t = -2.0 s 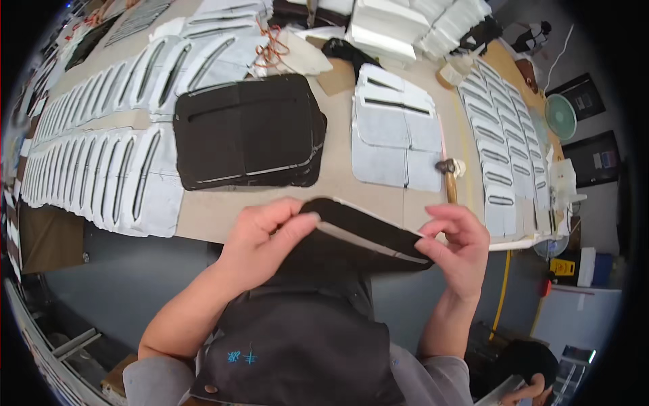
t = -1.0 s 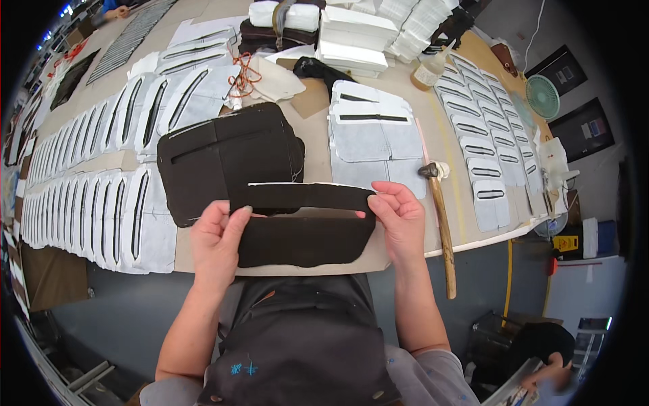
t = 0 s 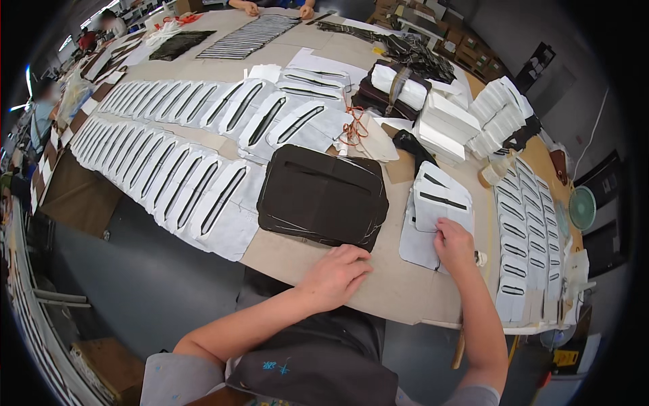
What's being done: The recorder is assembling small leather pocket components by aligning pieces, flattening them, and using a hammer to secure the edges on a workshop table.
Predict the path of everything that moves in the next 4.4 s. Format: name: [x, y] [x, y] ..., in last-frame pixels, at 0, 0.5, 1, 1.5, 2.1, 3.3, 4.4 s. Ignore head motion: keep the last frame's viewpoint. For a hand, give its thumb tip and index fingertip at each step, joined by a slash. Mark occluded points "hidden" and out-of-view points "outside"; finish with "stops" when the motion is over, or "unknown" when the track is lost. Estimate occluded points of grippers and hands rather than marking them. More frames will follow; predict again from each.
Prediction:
dark leather pocket panel with slot and white backing: [443, 210] [378, 269] [361, 299] [374, 281] [368, 284] [368, 283] [406, 287]
left hand: [364, 277]/[368, 270] [363, 263]/[370, 248] [350, 284]/[369, 257] [358, 282]/[373, 276] [369, 296]/[384, 281] [391, 300]/[394, 295] [384, 284]/[395, 274]
right hand: [440, 231]/[439, 226] [365, 307]/[367, 296] [398, 274]/[397, 272] [393, 267]/[396, 269] [402, 268]/[399, 261] [414, 300]/[405, 299] [412, 294]/[408, 275]

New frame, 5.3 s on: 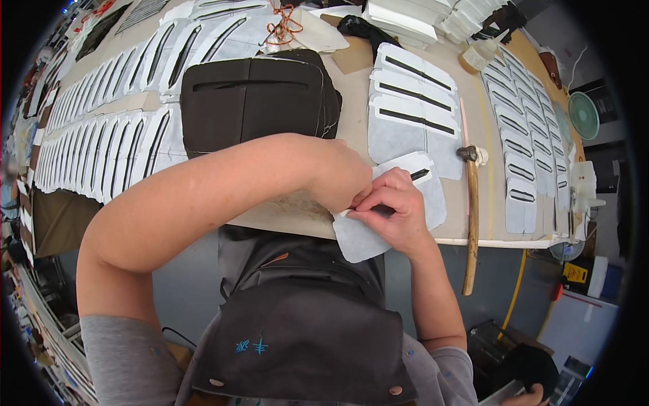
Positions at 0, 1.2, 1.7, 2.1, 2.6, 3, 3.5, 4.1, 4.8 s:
dark leather pocket panel with slot and white backing: [390, 208] [382, 210] [371, 223] [365, 224] [371, 218] [367, 217] [368, 217] [373, 217] [373, 213]
left hand: [334, 202]/[340, 210] [309, 212]/[322, 210] [341, 200]/[356, 171] [349, 190]/[362, 170] [340, 186]/[351, 178] [339, 188]/[348, 181] [346, 200]/[354, 188] [354, 206]/[365, 194] [358, 220]/[372, 199]
right hand: [353, 217]/[362, 210] [357, 212]/[364, 208] [370, 195]/[379, 192] [363, 193]/[370, 182] [371, 196]/[370, 186] [374, 197]/[364, 188] [379, 208]/[378, 197] [392, 214]/[392, 204] [389, 222]/[380, 203]

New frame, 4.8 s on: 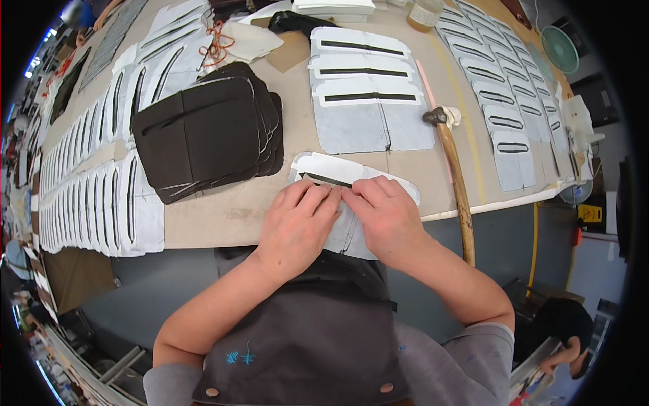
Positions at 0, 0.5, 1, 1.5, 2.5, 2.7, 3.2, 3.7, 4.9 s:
dark leather pocket panel with slot and white backing: [347, 206] [348, 209] [339, 199] [337, 201] [336, 199] [334, 199] [332, 197] stops
left hand: [333, 216]/[342, 192] [335, 213]/[351, 196] [339, 197]/[348, 186] [336, 206]/[346, 191] [328, 213]/[351, 194] [327, 211]/[349, 192] [340, 215]/[336, 187] [341, 218]/[340, 188] [332, 249]/[338, 234]
right hand: [366, 212]/[351, 194] [376, 213]/[363, 200] [364, 194]/[358, 189] [378, 211]/[364, 199] [397, 219]/[385, 206] [399, 216]/[393, 197] [360, 204]/[344, 181] [364, 211]/[353, 180] [351, 170]/[348, 149]

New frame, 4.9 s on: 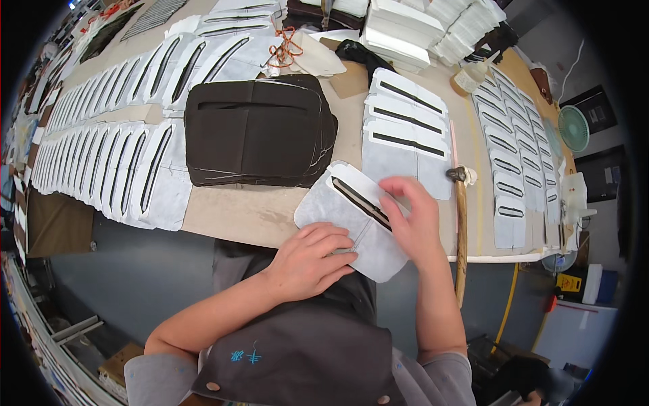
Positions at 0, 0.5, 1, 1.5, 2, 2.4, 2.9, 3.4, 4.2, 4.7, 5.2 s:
dark leather pocket panel with slot and white backing: [355, 220] [371, 182] [373, 201] [371, 200] [373, 193] [373, 194] [377, 199] [374, 196] [370, 200] stops
left hand: [345, 268]/[356, 255] [301, 194]/[315, 184] [341, 225]/[346, 216] [344, 233]/[346, 225] [323, 207]/[334, 186] [327, 206]/[333, 193] [339, 210]/[349, 204] [341, 211]/[348, 208] [354, 230]/[360, 217] [351, 233]/[354, 224] [349, 232]/[352, 221]
right hand: [379, 202]/[381, 183] [406, 179]/[404, 175] [410, 244]/[420, 243] [362, 227]/[369, 216] [349, 208]/[349, 198] [351, 211]/[348, 199] [365, 224]/[368, 213] [371, 224]/[363, 216] [370, 230]/[371, 221] [374, 237]/[366, 225] [374, 239]/[367, 226]

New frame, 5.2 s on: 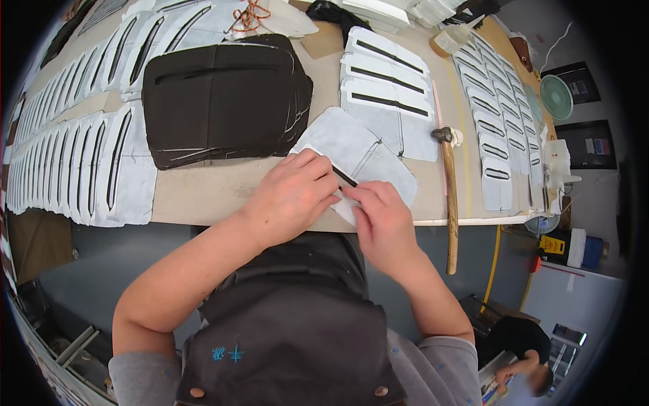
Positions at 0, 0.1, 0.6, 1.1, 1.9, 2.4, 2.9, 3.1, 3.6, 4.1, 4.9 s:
hammer with wooden handle: [451, 193] [451, 193] [451, 193] [451, 193] [451, 193] [451, 193] [451, 193] [451, 193] [451, 193] [456, 182] [393, 212]
left hand: [333, 202]/[336, 190] [334, 204]/[342, 188] [334, 206]/[341, 200] [336, 207]/[349, 194] [326, 205]/[340, 194] [338, 206]/[351, 195] [332, 210]/[354, 200] [327, 209]/[351, 199] [325, 211]/[342, 201] [323, 202]/[335, 191] [327, 204]/[327, 196]
right hand: [361, 208]/[353, 195] [364, 211]/[360, 197] [360, 195]/[361, 194] [365, 206]/[361, 197] [374, 221]/[369, 206] [373, 213]/[364, 200] [382, 228]/[373, 210] [388, 232]/[379, 215] [393, 230]/[396, 212] [448, 176]/[456, 166] [388, 210]/[392, 223]

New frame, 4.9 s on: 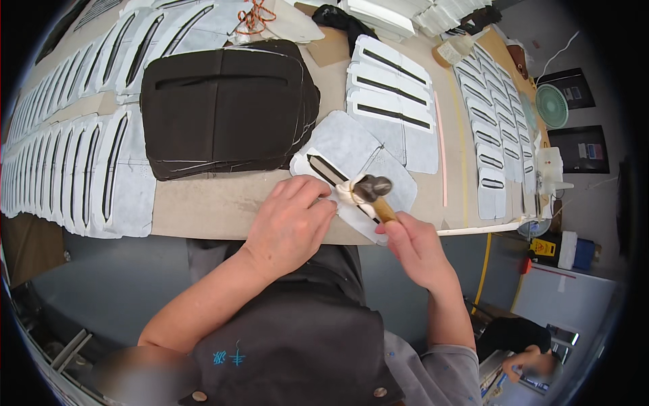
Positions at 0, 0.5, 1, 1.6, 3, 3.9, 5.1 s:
dark leather pocket panel with slot and white backing: [355, 175] [350, 175] [355, 177] [361, 186] [361, 189] [321, 195] [321, 204]
hammer with wooden handle: [393, 223] [412, 207] [450, 191] [461, 201] stops
left hand: [328, 216]/[329, 208] [331, 214]/[332, 197] [332, 211]/[334, 183] [314, 212]/[323, 175] [307, 220]/[311, 202] [250, 151]/[263, 153] [255, 167]/[259, 155]
right hand: [389, 222]/[391, 234] [402, 210]/[406, 217] [436, 187]/[438, 187] [332, 222]/[335, 190] [393, 238]/[399, 227] [385, 170]/[388, 151] [377, 186]/[382, 159]

